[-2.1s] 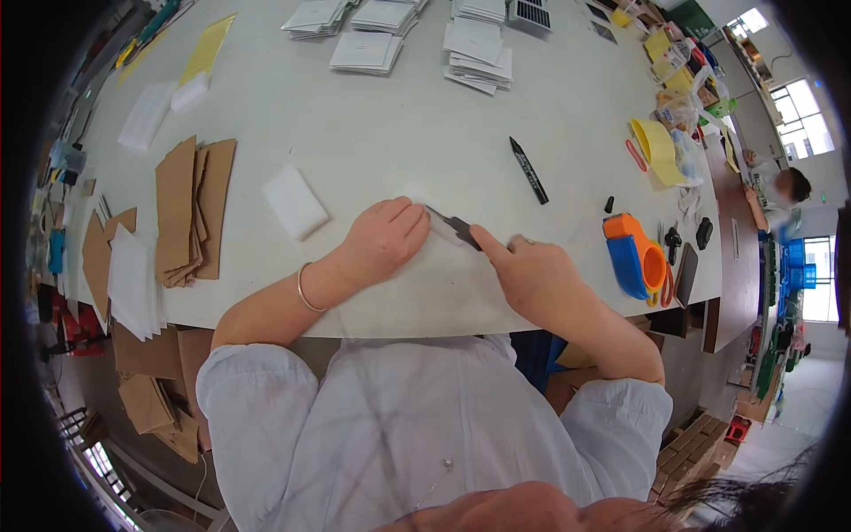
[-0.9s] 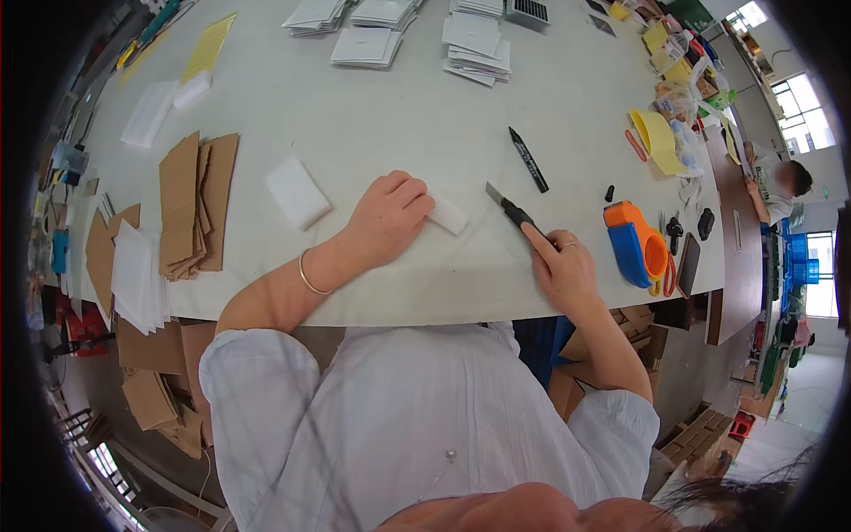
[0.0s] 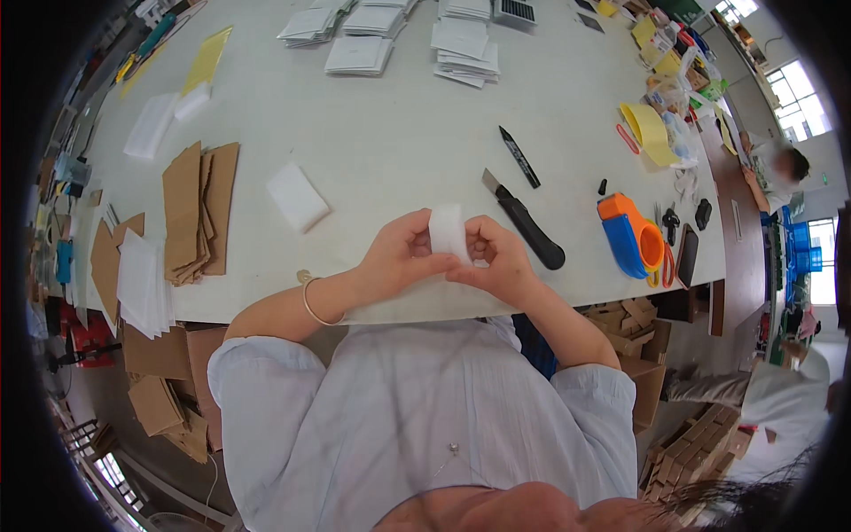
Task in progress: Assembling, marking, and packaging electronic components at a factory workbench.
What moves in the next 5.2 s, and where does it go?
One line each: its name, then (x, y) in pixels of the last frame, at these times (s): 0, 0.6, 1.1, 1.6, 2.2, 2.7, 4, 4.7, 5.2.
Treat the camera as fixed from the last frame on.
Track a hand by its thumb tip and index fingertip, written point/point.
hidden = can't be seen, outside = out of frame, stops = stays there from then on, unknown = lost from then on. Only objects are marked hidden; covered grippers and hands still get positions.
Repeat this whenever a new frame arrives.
small white foam strip: (455, 234) (496, 262) (542, 275) (632, 325) (630, 402) (609, 403) (605, 395) (602, 397) hidden
small white foam strip: (441, 231) (490, 242) (501, 266) (532, 270) (523, 272) (526, 276) (513, 276) (509, 275) (526, 286)
left hand: (453, 257)/(454, 230) (478, 261)/(495, 244) (478, 262)/(510, 255) (523, 261)/(525, 258) (497, 255)/(510, 235) (505, 263)/(498, 251) (495, 269)/(483, 254) (491, 267)/(482, 251) (501, 288)/(505, 277)
right hand: (448, 272)/(453, 235) (495, 269)/(485, 251) (542, 288)/(521, 279) (638, 329)/(631, 319) (629, 404)/(629, 402) (610, 405)/(612, 405) (604, 398)/(609, 397) stops

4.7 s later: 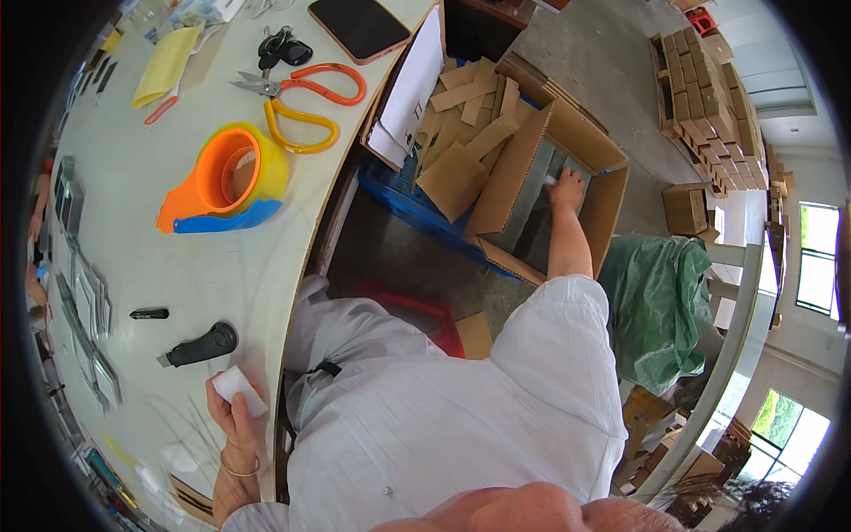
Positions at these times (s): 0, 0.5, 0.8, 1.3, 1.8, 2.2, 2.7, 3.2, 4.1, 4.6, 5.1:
black utility knife: (201, 347) (201, 347) (201, 347) (201, 347) (193, 344) (162, 261) (167, 240) stops
small white foam strip: (239, 391) (252, 385) (243, 373) (216, 399) (186, 479) (193, 494) (193, 501) stops
wide white foam block: (177, 459) (177, 459) (177, 459) (177, 459) (177, 459) (177, 459) (175, 458) (183, 479) stops
black marker pen: (149, 314) (149, 314) (149, 314) (149, 314) (149, 314) (149, 314) (136, 284) (106, 273) (109, 273) (152, 330) (158, 339)
stack of white square panels: (93, 314) (93, 314) (93, 314) (93, 314) (93, 314) (93, 314) (93, 314) (93, 314) (110, 295) (166, 351) (175, 348)
left hand: (236, 392)/(230, 374) (259, 389)/(252, 374) (261, 370)/(250, 351) (237, 387)/(211, 358) (186, 465)/(171, 460) (192, 481)/(177, 489) (195, 445)/(177, 436) (142, 373)/(132, 365) (112, 314)/(111, 312) (151, 382)/(157, 381) (145, 358)/(142, 346)
right hand: (547, 187)/(565, 173) (553, 173)/(566, 164) (546, 117)/(552, 106) (253, 198)/(203, 193) (222, 326)/(179, 325) (198, 257)/(171, 252) (159, 268)/(149, 272) (130, 292)/(99, 260) (110, 288)/(102, 262) (160, 337)/(142, 321) (159, 351)/(143, 324)

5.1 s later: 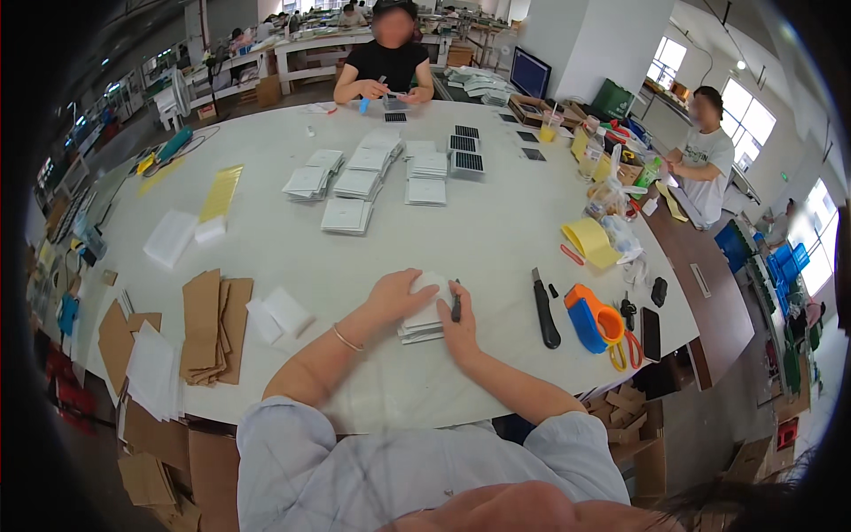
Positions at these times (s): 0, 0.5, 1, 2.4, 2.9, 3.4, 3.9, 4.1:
black marker pen: (456, 303) (479, 293) (479, 285) (454, 292) (462, 292) (462, 303) stops
left hand: (434, 290)/(417, 276) (439, 337)/(435, 271) (438, 337)/(442, 274) (422, 339)/(411, 291) stops
right hand: (440, 302)/(450, 283) (466, 288)/(478, 269) (468, 286)/(477, 265) (428, 282)/(440, 296) (435, 282)/(445, 296) (436, 293)/(448, 309) stops

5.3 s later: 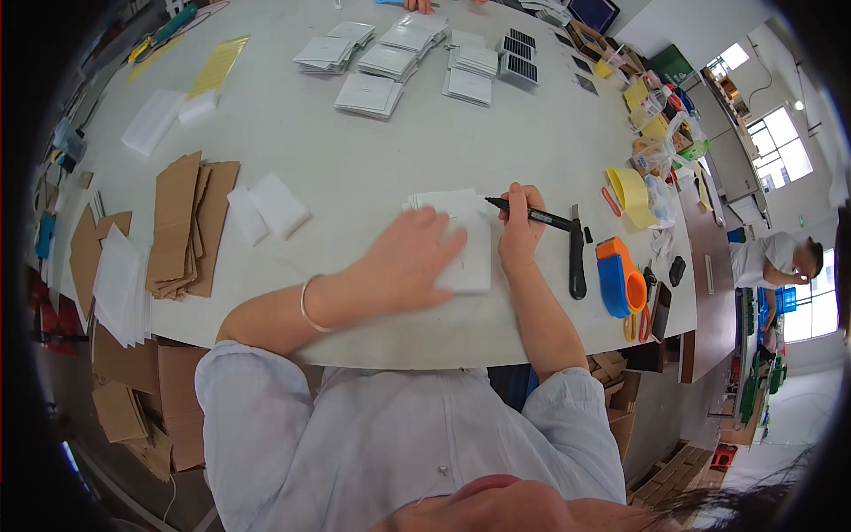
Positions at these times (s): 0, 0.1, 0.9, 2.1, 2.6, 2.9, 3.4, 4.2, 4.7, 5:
black marker pen: (531, 213) (520, 213) (492, 213) (521, 218) (497, 214) (492, 214) (500, 224) (521, 211) (501, 214) (497, 214)
white square panel: (464, 261) (459, 306) (458, 315) (458, 315) hidden hidden hidden hidden hidden hidden
white square panel: hidden hidden (451, 223) (454, 223) (458, 316) (458, 316) (458, 316) (458, 316) hidden hidden
white square panel: hidden hidden hidden hidden (449, 220) (449, 220) (449, 220) (461, 275) (456, 310) (456, 310)
left hand: (442, 289)/(460, 233) (441, 335)/(453, 293) (441, 259)/(433, 214) (441, 255)/(437, 216) (453, 305)/(446, 267) (443, 257)/(433, 213) (443, 252)/(438, 208) (450, 325)/(452, 281) (444, 252)/(439, 210) (445, 255)/(438, 213)
right hand: (512, 185)/(508, 204) (498, 189)/(497, 207) (458, 197)/(468, 210) (496, 195)/(496, 212) (467, 196)/(473, 212) (459, 199)/(468, 213) (467, 207)/(477, 225) (496, 189)/(496, 206) (470, 194)/(477, 211) (468, 195)/(476, 211)

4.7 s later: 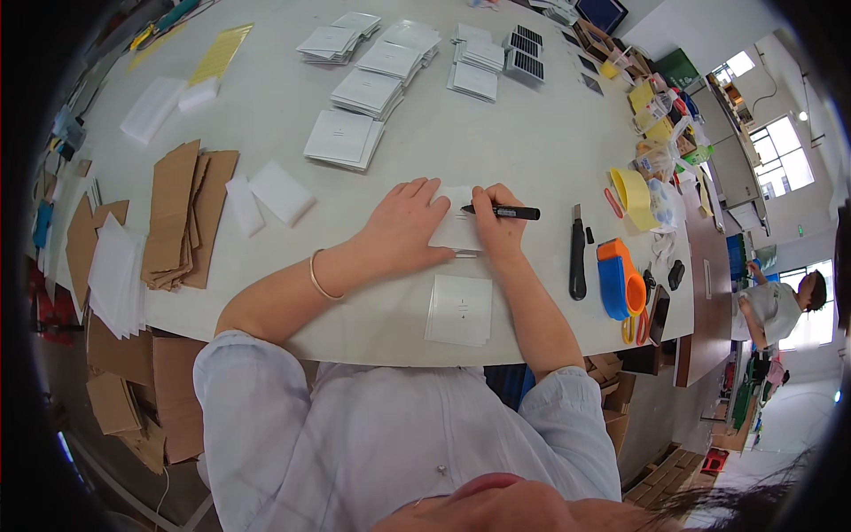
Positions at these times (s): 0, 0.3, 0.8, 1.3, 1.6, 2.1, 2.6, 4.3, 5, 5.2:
black marker pen: (504, 211) (500, 211) (502, 221) (504, 220) (527, 209) (491, 212) (499, 221) stops
white square panel: (457, 218) (457, 218) (457, 218) (457, 218) (470, 276) (463, 295) (463, 295) hidden hidden hidden
left hand: (445, 248)/(441, 205) (446, 251)/(441, 208) (444, 249)/(435, 206) (444, 249)/(436, 206) (458, 299)/(454, 255) (440, 247)/(433, 206) (440, 252)/(431, 209) (438, 255)/(429, 212) stops
right hand: (473, 190)/(480, 207) (471, 191)/(478, 207) (470, 203)/(479, 223) (474, 203)/(482, 221) (510, 184)/(506, 201) (459, 195)/(466, 210) (466, 205)/(475, 222) (461, 198)/(468, 213) (468, 204)/(475, 221) (464, 206)/(473, 224)

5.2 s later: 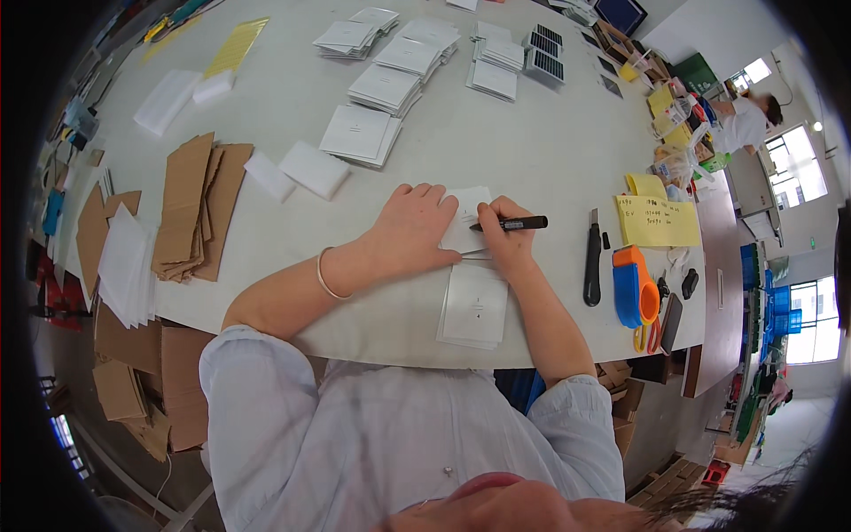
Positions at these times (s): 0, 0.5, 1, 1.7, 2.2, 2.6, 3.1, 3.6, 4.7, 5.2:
black marker pen: (512, 223) (533, 221) (510, 218) (512, 223) (507, 225) (534, 216) (497, 216) (506, 223) (505, 215) (511, 218)
white square panel: (465, 219) (471, 220) (481, 303) (481, 303) (481, 303) hidden hidden hidden hidden hidden
white square panel: hidden hidden (465, 215) (465, 215) (465, 215) (481, 280) (479, 305) (479, 305) hidden hidden
left hand: (449, 259)/(443, 214) (449, 258)/(444, 214) (464, 291)/(455, 248) (447, 257)/(438, 217) (447, 257)/(440, 218) (456, 312)/(458, 272) (442, 263)/(434, 222) (442, 262)/(434, 221) (459, 284)/(450, 242) (447, 255)/(439, 217)
right hand: (480, 207)/(489, 225) (509, 197)/(509, 215) (479, 198)/(485, 212) (480, 205)/(489, 223) (478, 206)/(487, 222) (511, 190)/(511, 207) (465, 198)/(474, 211) (472, 207)/(482, 224) (476, 195)/(483, 211) (479, 203)/(486, 219)

